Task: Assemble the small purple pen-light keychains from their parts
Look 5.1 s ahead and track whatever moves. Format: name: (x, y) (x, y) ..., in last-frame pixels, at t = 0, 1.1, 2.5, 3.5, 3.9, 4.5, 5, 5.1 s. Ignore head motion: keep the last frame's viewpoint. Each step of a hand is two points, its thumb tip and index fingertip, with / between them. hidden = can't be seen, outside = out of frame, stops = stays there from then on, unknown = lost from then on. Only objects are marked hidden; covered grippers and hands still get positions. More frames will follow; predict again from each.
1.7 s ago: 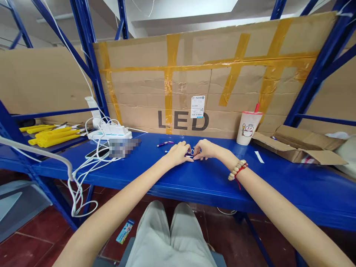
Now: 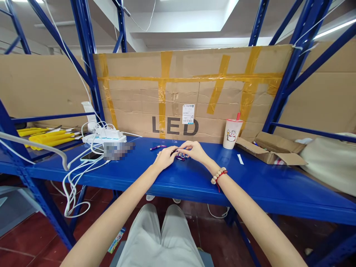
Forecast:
purple pen-light end with keychain: (183, 151) (189, 153) (188, 154) (189, 154) (189, 156) stops
right hand: (176, 150)/(178, 151) (184, 149)/(186, 150) (180, 146)/(183, 149) (180, 148)/(181, 147) (182, 153)/(184, 152) (181, 155)/(183, 155) stops

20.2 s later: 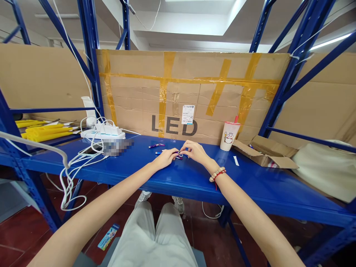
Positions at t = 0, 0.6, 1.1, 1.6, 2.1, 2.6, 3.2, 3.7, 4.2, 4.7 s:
purple pen-light barrel: (177, 152) (177, 151) (176, 150) (168, 144) (168, 146) (171, 148) (173, 149) (173, 149) (170, 149) (167, 149)
purple pen-light end with keychain: (186, 154) (185, 153) (185, 152) (186, 152) (186, 151) (178, 153) stops
thin white pen refill: (159, 153) (159, 153) (159, 153) (159, 153) (159, 153) hidden hidden hidden hidden (170, 151)
left hand: (178, 153)/(180, 155) (177, 152)/(179, 154) (177, 151)/(178, 153) (170, 144)/(170, 145) (171, 146)/(170, 145) (173, 149)/(173, 149) (178, 150)/(177, 152) (178, 148)/(172, 153) (175, 149)/(172, 155) (170, 141)/(169, 150)
right hand: (180, 152)/(182, 153) (180, 151)/(181, 152) (179, 148)/(179, 150) (184, 148)/(186, 147) (182, 150)/(184, 149) (173, 156)/(171, 153) (173, 155)/(175, 154) (173, 156)/(173, 154) (174, 156)/(172, 155) (173, 156)/(169, 151)

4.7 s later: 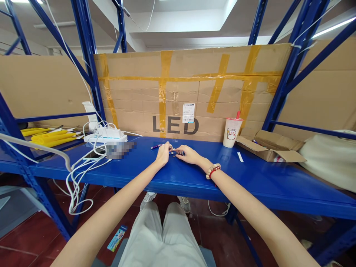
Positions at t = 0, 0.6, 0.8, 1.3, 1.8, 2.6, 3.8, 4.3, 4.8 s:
purple pen-light barrel: (170, 149) hidden hidden hidden (172, 149) (174, 148) (180, 150) (179, 149) (177, 146)
left hand: (172, 140)/(172, 150) (164, 137)/(167, 144) (166, 137)/(168, 144) (172, 140)/(172, 146) (177, 149)/(174, 149) (180, 149)/(175, 151) (180, 152)/(181, 152) (179, 149)/(182, 149) (178, 147)/(180, 148)
right hand: (175, 156)/(172, 151) (174, 156)/(171, 152) (175, 155)/(174, 154) (176, 155)/(177, 154) (179, 153)/(180, 151) (179, 144)/(180, 147) (178, 148)/(184, 155) (177, 146)/(184, 153) (179, 146)/(179, 146)

